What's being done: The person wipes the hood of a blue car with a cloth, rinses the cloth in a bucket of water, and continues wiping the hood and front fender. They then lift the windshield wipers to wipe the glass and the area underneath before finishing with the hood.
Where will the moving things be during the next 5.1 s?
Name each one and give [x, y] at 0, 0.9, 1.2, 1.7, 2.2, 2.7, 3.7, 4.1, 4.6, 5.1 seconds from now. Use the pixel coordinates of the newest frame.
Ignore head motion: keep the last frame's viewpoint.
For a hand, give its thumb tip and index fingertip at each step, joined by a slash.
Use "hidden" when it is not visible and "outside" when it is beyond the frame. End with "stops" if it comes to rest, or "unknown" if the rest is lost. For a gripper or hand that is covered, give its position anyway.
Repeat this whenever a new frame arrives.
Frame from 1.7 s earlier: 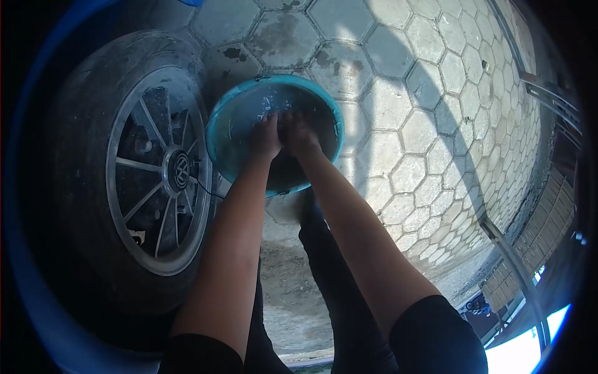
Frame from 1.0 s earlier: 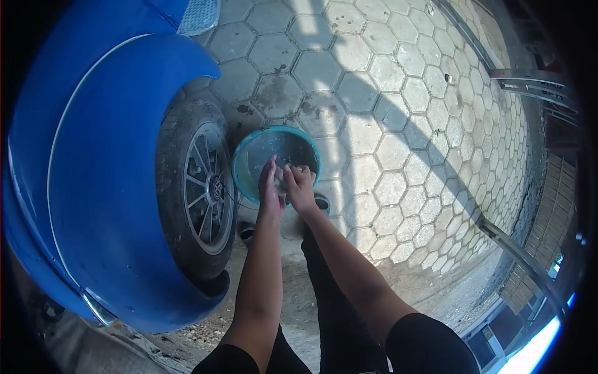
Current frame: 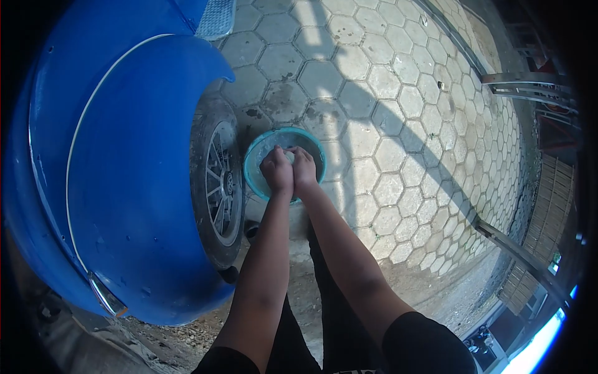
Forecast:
beige wiping cloth: [290, 157] [374, 278] [298, 295] [459, 254] [438, 298] [227, 355] outside [101, 344] hidden [54, 331]
left hand: [274, 145]/[284, 149] outside outside outside/[289, 373] outside/[309, 370] outside/[221, 373] [146, 349]/[150, 345] [108, 328]/[107, 320] unknown
right hand: [295, 149]/[282, 150] [372, 259]/[377, 220] [137, 233]/[192, 215] [458, 244]/[455, 247] [430, 291]/[431, 293] [203, 358]/[198, 339] outside/[255, 371] [111, 368]/[92, 337] unknown

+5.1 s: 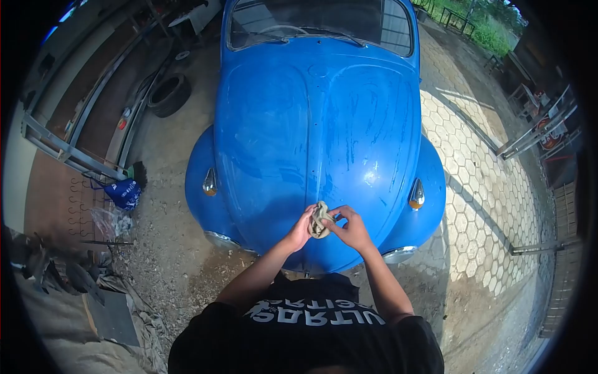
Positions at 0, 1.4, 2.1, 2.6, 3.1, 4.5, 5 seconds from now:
beige wiping cloth: [320, 221] [278, 133] [292, 83] [285, 166] [282, 167] [243, 111] [239, 141]
left hand: [312, 208]/[323, 206] [271, 143]/[269, 130] [289, 84]/[289, 77] [273, 185]/[275, 176] [235, 165]/[237, 168] [219, 164]/[215, 162] [220, 165]/[215, 162]
right hand: [327, 219]/[332, 216] [271, 147]/[278, 132] [289, 85]/[293, 75] [275, 188]/[283, 171] [266, 189]/[272, 169] [235, 125]/[255, 95] [237, 157]/[229, 140]

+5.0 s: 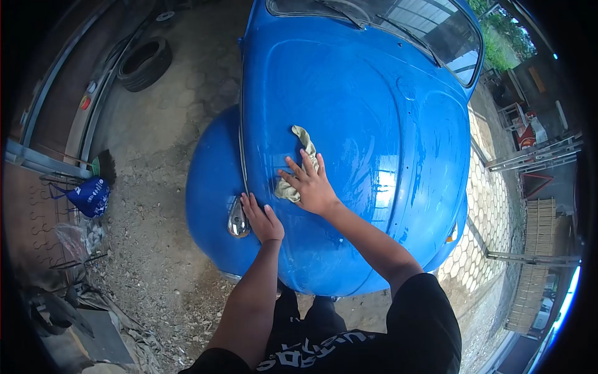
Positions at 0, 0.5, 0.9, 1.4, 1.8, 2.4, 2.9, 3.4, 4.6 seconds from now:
beige wiping cloth: [299, 170] [261, 179] [246, 166] [243, 184] [268, 253] [299, 274] [322, 285] [366, 186] [361, 297]
left hand: [266, 204]/[250, 194] [263, 205]/[250, 193] [274, 234]/[259, 220] [287, 280]/[270, 273] [274, 304]/[267, 298] [294, 304]/[289, 297] [295, 303]/[292, 296] [298, 308]/[297, 299] [393, 267]/[409, 260]
right hand: [293, 194]/[282, 167] [258, 186]/[254, 170] [241, 177]/[241, 165] [248, 200]/[242, 183] [279, 257]/[265, 253] [309, 277]/[297, 274] [331, 295]/[325, 289] [360, 195]/[364, 183] [362, 294]/[364, 294]

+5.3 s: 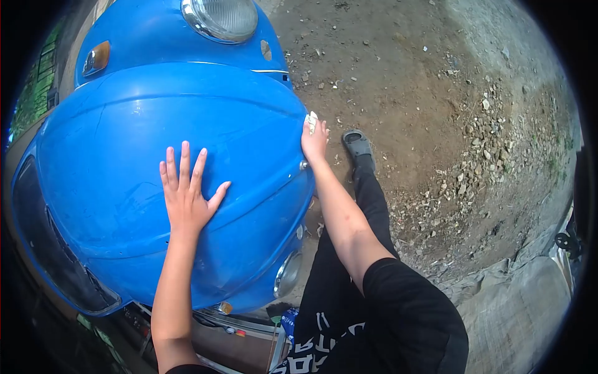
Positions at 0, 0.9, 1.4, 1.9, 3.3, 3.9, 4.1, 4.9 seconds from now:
beige wiping cloth: [313, 122] [250, 77] [251, 66] [303, 114] [226, 110] [127, 118] [146, 139] [174, 61]
left hand: [226, 183]/[203, 149] [234, 163]/[219, 129] [147, 106]/[122, 80] [135, 106]/[108, 89] [113, 206]/[92, 194] [106, 215]/[95, 202] [110, 210]/[96, 199] [110, 210]/[96, 200]
right hand: [306, 123]/[314, 118] [245, 75]/[248, 71] [246, 58]/[248, 64] [301, 97]/[304, 100] [213, 110]/[222, 100] [123, 130]/[126, 114] [148, 154]/[141, 140] [166, 51]/[177, 50]

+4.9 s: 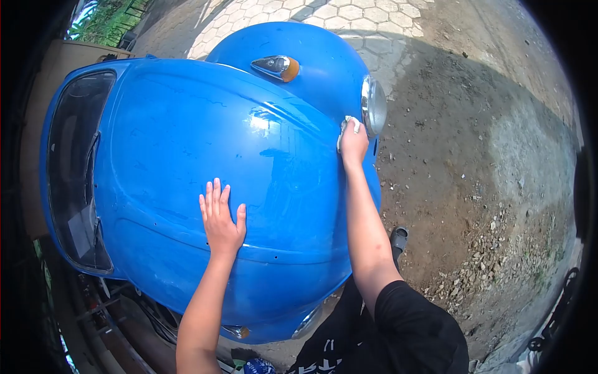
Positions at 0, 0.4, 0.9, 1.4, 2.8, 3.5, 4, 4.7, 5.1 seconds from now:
beige wiping cloth: [347, 130] [257, 130] [228, 131] [283, 222] [193, 250] [377, 302] [339, 301] [334, 292] [290, 320]
left hand: [240, 205]/[227, 186] [230, 203]/[221, 184] [223, 206]/[203, 187] [233, 242]/[210, 227] [213, 278]/[204, 271] [377, 295]/[371, 282] [334, 306]/[330, 304] [327, 293]/[328, 295] [283, 319]/[280, 326]
right hand: [350, 120]/[349, 122] [248, 146]/[247, 135] [217, 145]/[226, 126] [278, 222]/[269, 205] [210, 256]/[202, 251] [389, 297]/[371, 306] [262, 304]/[243, 308] [265, 303]/[243, 309] [268, 316]/[255, 321]

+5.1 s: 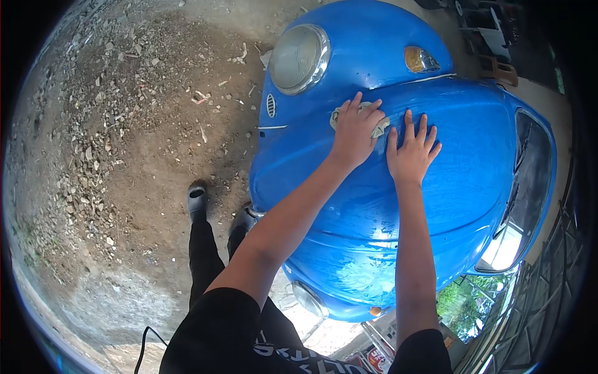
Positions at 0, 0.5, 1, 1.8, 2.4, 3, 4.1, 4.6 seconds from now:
beige wiping cloth: [360, 120] [247, 176] [255, 154] [245, 189] [267, 195] [291, 219] [337, 167] [391, 158]
left hand: [372, 125]/[377, 111] [248, 172]/[243, 170] [258, 150]/[257, 146] [253, 183]/[246, 184] [271, 195]/[257, 183] [301, 223]/[306, 207] [344, 172]/[338, 157] [405, 164]/[407, 145]
right hand: [395, 129]/[410, 114] [315, 112]/[338, 95] [316, 114]/[340, 95] [312, 112]/[340, 95] [311, 114]/[339, 96] [311, 113]/[332, 96] [402, 221]/[425, 210] [401, 222]/[425, 210]

